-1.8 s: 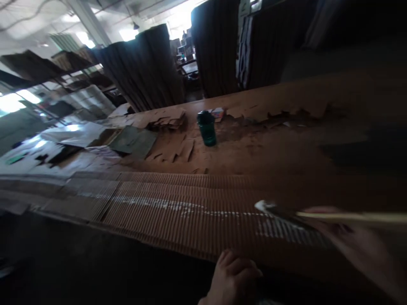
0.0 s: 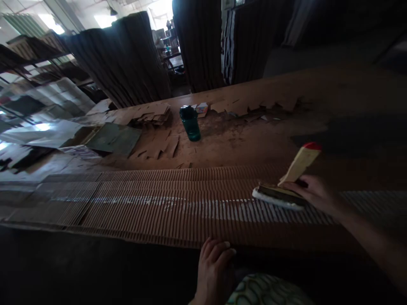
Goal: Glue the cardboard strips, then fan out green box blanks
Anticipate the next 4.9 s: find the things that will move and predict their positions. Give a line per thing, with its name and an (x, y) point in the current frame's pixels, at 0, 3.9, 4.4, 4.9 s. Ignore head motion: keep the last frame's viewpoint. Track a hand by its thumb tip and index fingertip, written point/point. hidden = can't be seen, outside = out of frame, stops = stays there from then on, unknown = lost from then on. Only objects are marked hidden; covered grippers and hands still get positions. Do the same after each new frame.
glue brush with red-tipped yellow handle: (289, 179) outside (294, 197) (171, 188)
right hand: (284, 179)/(283, 184) outside unknown

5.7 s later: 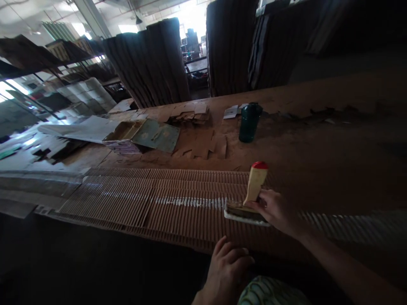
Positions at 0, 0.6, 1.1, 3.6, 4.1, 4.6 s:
glue brush with red-tipped yellow handle: (251, 195) (295, 193) (323, 194) outside outside outside
left hand: (250, 266)/(255, 262) (254, 269)/(262, 261) (266, 268)/(273, 263) outside/(321, 299) unknown
right hand: (250, 197)/(254, 203) (286, 197)/(286, 202) (311, 199)/(308, 204) (404, 223)/(387, 220) outside outside

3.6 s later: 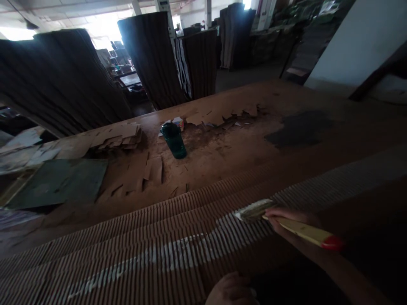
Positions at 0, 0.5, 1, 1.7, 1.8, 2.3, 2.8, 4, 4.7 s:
glue brush with red-tipped yellow handle: (283, 222) (295, 215) (318, 218) (301, 265) (288, 270) (83, 272) (151, 238) (181, 230) (189, 254)
right hand: (272, 220)/(267, 218) (283, 212)/(278, 210) (302, 214)/(299, 212) (275, 252)/(271, 246) (264, 259)/(262, 250) (74, 279)/(89, 278) (135, 251)/(151, 246) (171, 241)/(182, 238) (174, 256)/(183, 245)

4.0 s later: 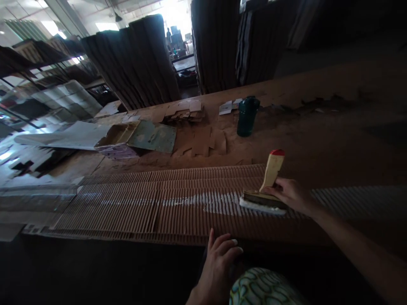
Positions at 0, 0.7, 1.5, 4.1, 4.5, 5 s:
glue brush with red-tipped yellow handle: (268, 183) (296, 194) (279, 209) (261, 206) (142, 187) (195, 181)
left hand: (239, 262)/(243, 252) (245, 258)/(246, 251) (242, 264)/(247, 260) (223, 261)/(230, 259) (149, 240)/(156, 239) (146, 241)/(152, 240)
right hand: (261, 187)/(263, 191) (282, 191)/(280, 191) (270, 203)/(262, 197) (240, 203)/(240, 201) (138, 191)/(142, 195) (185, 184)/(193, 187)

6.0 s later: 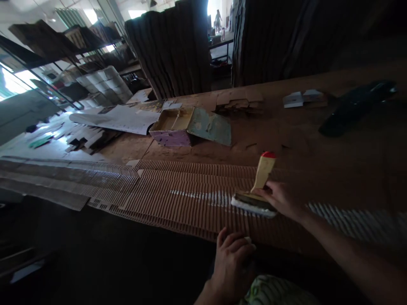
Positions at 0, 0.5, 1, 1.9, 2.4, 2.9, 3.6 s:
glue brush with red-tipped yellow handle: (259, 185) (288, 185) (317, 187) (378, 198) (383, 220) (339, 248) (375, 233)
left hand: (254, 260)/(259, 250) (251, 257)/(260, 250) (272, 263)/(282, 256) (269, 256)/(275, 251) (268, 256)/(276, 251) (259, 259)/(266, 253) (258, 255)/(260, 249)
right hand: (252, 188)/(256, 194) (278, 189)/(278, 193) (310, 194)/(305, 196) (374, 203)/(358, 203) (359, 212)/(347, 208) (320, 235)/(312, 229) (351, 218)/(341, 213)

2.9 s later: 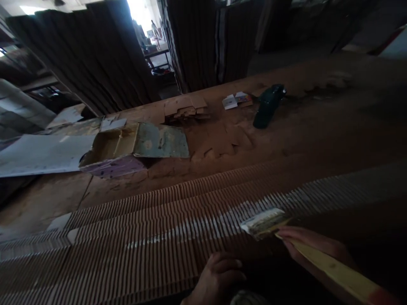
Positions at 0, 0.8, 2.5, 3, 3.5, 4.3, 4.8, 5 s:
glue brush with red-tipped yellow handle: (298, 246) (313, 219) (371, 198) (324, 211) (214, 219) (129, 229) (134, 229) (138, 231)
left hand: (244, 295)/(248, 279) (242, 286)/(242, 275) unknown
right hand: (282, 238)/(275, 233) (296, 210)/(288, 207) (353, 192)/(342, 191) (314, 208)/(305, 204) (210, 224)/(209, 221) (115, 241)/(131, 241) (122, 239)/(137, 240) (127, 238)/(143, 239)

